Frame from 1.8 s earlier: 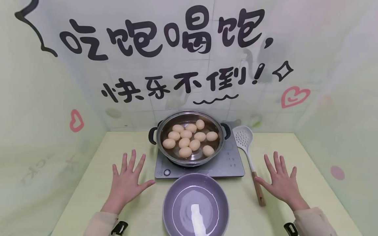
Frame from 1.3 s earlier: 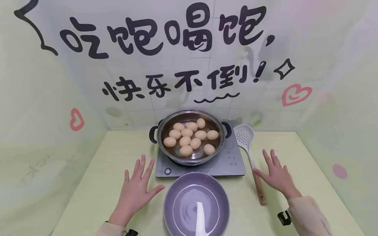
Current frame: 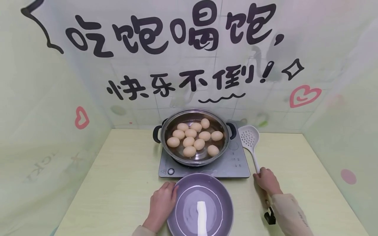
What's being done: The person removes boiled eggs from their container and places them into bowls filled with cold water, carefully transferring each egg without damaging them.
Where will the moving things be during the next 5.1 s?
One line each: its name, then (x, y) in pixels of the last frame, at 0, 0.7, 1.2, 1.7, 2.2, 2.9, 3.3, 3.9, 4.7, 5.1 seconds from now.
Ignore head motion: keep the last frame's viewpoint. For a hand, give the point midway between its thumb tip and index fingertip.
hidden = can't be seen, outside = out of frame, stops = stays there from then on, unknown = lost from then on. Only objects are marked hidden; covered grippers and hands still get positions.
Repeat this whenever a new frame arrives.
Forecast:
white slotted spoon with wooden handle: (256, 164) (259, 159) (269, 157) (275, 143) (249, 137) (229, 146) (227, 151) (230, 157) (235, 153) (246, 166)
brown egg: (190, 151) (190, 151) (190, 151) (190, 151) (190, 151) (190, 151) (190, 158) (191, 156) (192, 146) (198, 159)
right hand: (253, 176) (262, 170) (272, 170) (281, 157) (261, 145) (238, 147) (238, 154) (237, 160) (242, 160) (256, 175)

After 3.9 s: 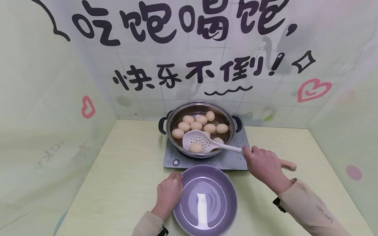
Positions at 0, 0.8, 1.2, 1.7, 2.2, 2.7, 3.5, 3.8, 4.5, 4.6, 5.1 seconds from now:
white slotted spoon with wooden handle: (236, 149) (242, 145) (254, 158) (256, 192) (251, 201) (248, 197) (253, 173) (259, 138) (257, 135) (257, 137) (249, 143)
brown egg: (197, 147) (198, 138) (204, 150) (205, 181) (204, 193) (203, 201) (197, 216) stops
brown egg: (219, 141) (219, 141) (219, 141) (219, 141) (219, 141) (219, 141) (219, 141) (219, 141) (219, 141) (217, 144) (209, 148)
right hand: (243, 153) (248, 153) (262, 167) (261, 198) (256, 208) (253, 203) (261, 178) (265, 142) (259, 136) (258, 137) (252, 145)

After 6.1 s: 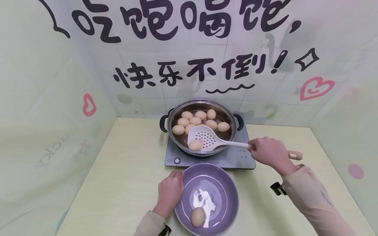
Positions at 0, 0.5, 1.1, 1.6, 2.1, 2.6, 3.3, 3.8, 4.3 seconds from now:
white slotted spoon with wooden handle: (242, 145) (242, 144) (257, 163) (264, 194) (262, 202) (262, 201) (259, 185) (248, 136) (242, 132)
brown egg: (196, 146) (195, 140) (203, 159) (208, 190) (209, 206) (212, 221) stops
right hand: (247, 150) (245, 149) (265, 171) (270, 200) (269, 209) (265, 205) (265, 189) (254, 144) (243, 138)

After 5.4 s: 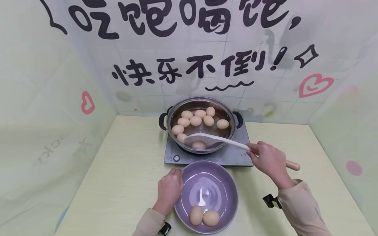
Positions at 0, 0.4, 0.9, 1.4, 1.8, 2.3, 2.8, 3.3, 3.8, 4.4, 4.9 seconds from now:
white slotted spoon with wooden handle: (240, 145) (238, 145) (237, 146) (241, 147) (251, 160) (258, 191) (254, 198) (253, 193) (254, 188) (240, 139) (227, 138)
brown egg: (198, 146) (197, 144) (196, 141) (198, 139) (206, 154) (209, 186) (207, 197) (200, 194) stops
right hand: (242, 150) (242, 152) (240, 152) (246, 154) (257, 166) (264, 200) (260, 206) (258, 200) (259, 194) (246, 148) (230, 143)

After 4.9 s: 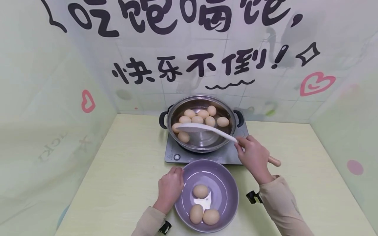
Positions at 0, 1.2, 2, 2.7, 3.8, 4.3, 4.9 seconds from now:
white slotted spoon with wooden handle: (228, 136) (232, 145) (236, 144) (257, 180) (255, 195) (257, 178) (252, 129)
brown egg: (184, 137) (194, 141) (193, 133) (209, 172) (202, 189) stops
right hand: (230, 142) (238, 154) (244, 154) (264, 190) (258, 204) (262, 187) (257, 139)

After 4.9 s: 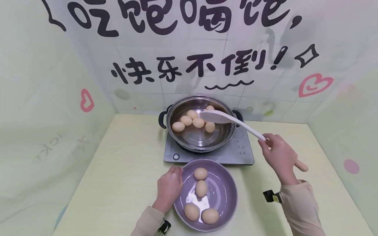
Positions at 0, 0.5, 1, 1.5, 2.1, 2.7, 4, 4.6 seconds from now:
white slotted spoon with wooden handle: (250, 130) (251, 129) (246, 139) (238, 144) (233, 145) (236, 146) (256, 195) (255, 186)
brown egg: (210, 127) (210, 127) (206, 141) (200, 144) (194, 141) (194, 140) (208, 194) (201, 200)
right hand: (256, 139) (252, 134) (247, 144) (241, 150) (239, 153) (241, 154) (261, 204) (260, 195)

